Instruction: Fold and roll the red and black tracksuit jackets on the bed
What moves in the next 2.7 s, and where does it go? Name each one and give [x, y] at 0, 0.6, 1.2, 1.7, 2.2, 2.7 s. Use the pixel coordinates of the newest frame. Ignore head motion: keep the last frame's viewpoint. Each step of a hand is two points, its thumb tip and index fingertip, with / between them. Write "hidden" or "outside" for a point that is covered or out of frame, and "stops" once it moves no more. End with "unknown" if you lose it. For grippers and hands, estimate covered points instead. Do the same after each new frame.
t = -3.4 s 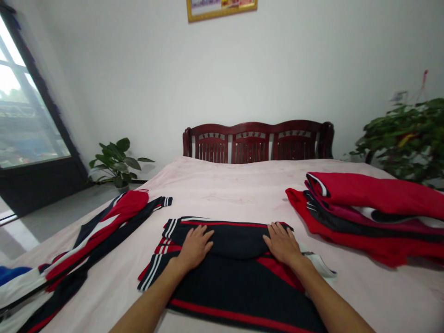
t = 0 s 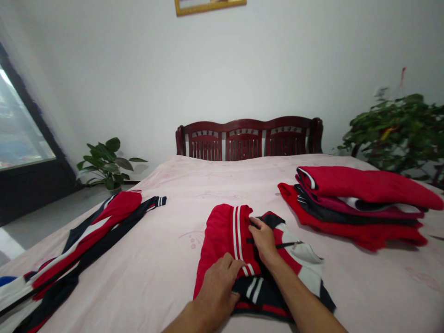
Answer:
red, black and white tracksuit jacket: [253, 261] [255, 263] [255, 265] [214, 258] [250, 256] [246, 267]
left hand: [231, 289]/[245, 265] [263, 317]/[266, 275] [222, 252]/[219, 243] [203, 227]/[210, 220] [285, 317]/[275, 269] [265, 323]/[280, 314]
right hand: [250, 225]/[248, 216] [256, 222]/[254, 211] [233, 237]/[240, 225] [217, 222]/[214, 217] [274, 224]/[262, 226] [238, 227]/[236, 215]

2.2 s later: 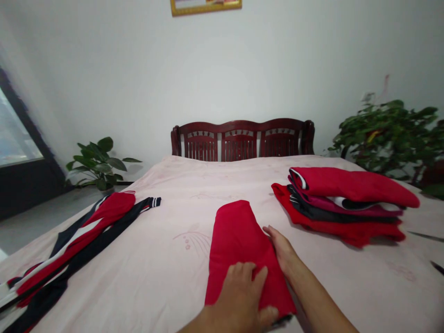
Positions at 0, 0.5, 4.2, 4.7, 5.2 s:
red, black and white tracksuit jacket: [243, 254] [239, 266] hidden [302, 176] [302, 176]
left hand: [275, 312]/[267, 266] [257, 319]/[272, 310] [200, 256]/[205, 246] [199, 252]/[200, 244] [196, 264]/[201, 247]
right hand: [267, 223]/[255, 225] [232, 226]/[231, 214] unknown

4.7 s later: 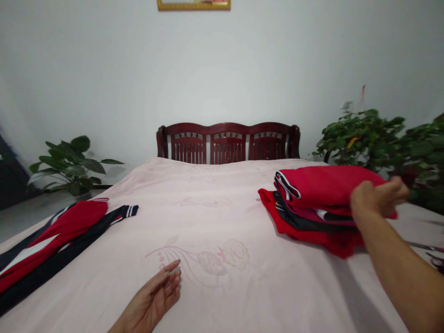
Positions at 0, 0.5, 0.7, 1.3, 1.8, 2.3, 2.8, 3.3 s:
red, black and white tracksuit jacket: [52, 240] [52, 240] [52, 240] outside [71, 253] [165, 268] [166, 260] [185, 279]
left hand: [173, 274]/[177, 262] [170, 286]/[178, 265] [160, 279]/[165, 257] outside [117, 233]/[125, 234] [110, 245]/[113, 234] [101, 245]/[107, 240] [111, 255]/[118, 255]

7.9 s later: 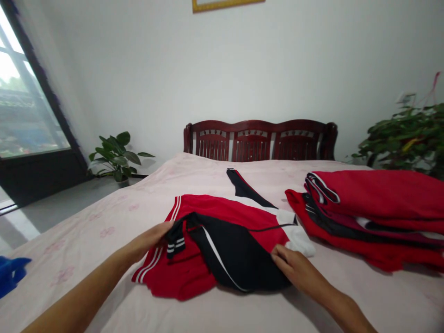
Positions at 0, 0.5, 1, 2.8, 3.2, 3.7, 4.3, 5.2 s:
red, black and white tracksuit jacket: [222, 244] [223, 238] [222, 251] [222, 247] [220, 248] [227, 247] [226, 252] [224, 255]
left hand: [174, 221]/[179, 227] [153, 261]/[160, 261] unknown
right hand: [276, 257]/[279, 267] [297, 258]/[287, 254] [303, 246]/[294, 248] [250, 217]/[254, 206] [273, 238]/[270, 231] [267, 254]/[262, 256] [278, 307]/[278, 308] [257, 300]/[239, 288]

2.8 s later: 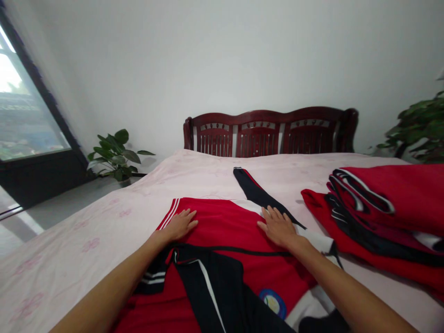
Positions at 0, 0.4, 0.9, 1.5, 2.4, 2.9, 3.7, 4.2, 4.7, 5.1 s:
red, black and white tracksuit jacket: [225, 261] [223, 266] [231, 272] [230, 277] [227, 280] [225, 296] [222, 296] [225, 259] [226, 258] [222, 261]
right hand: [259, 224]/[263, 210] [290, 254]/[286, 243] [289, 290]/[280, 287] outside outside outside outside [291, 270]/[286, 274] [274, 289]/[269, 271] [295, 285]/[279, 270]

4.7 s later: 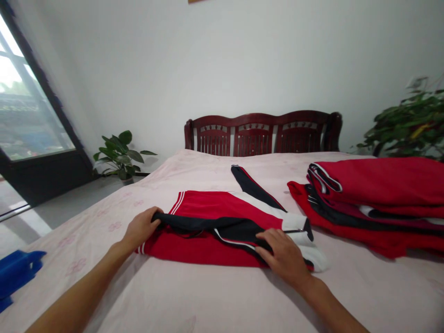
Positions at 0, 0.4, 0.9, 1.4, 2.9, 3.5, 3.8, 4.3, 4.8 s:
left hand: [158, 219]/[162, 216] [157, 209]/[159, 211] [160, 226]/[159, 230] [168, 223]/[166, 227] [181, 223]/[180, 221] [193, 245]/[197, 229] [180, 236]/[180, 224] [173, 232]/[173, 221] [169, 227]/[167, 221]
right hand: [260, 245]/[257, 235] [274, 242]/[264, 235] [296, 256]/[278, 243] [304, 252]/[292, 238] [272, 237]/[269, 232] [261, 246]/[261, 231] [266, 245]/[267, 231] stops

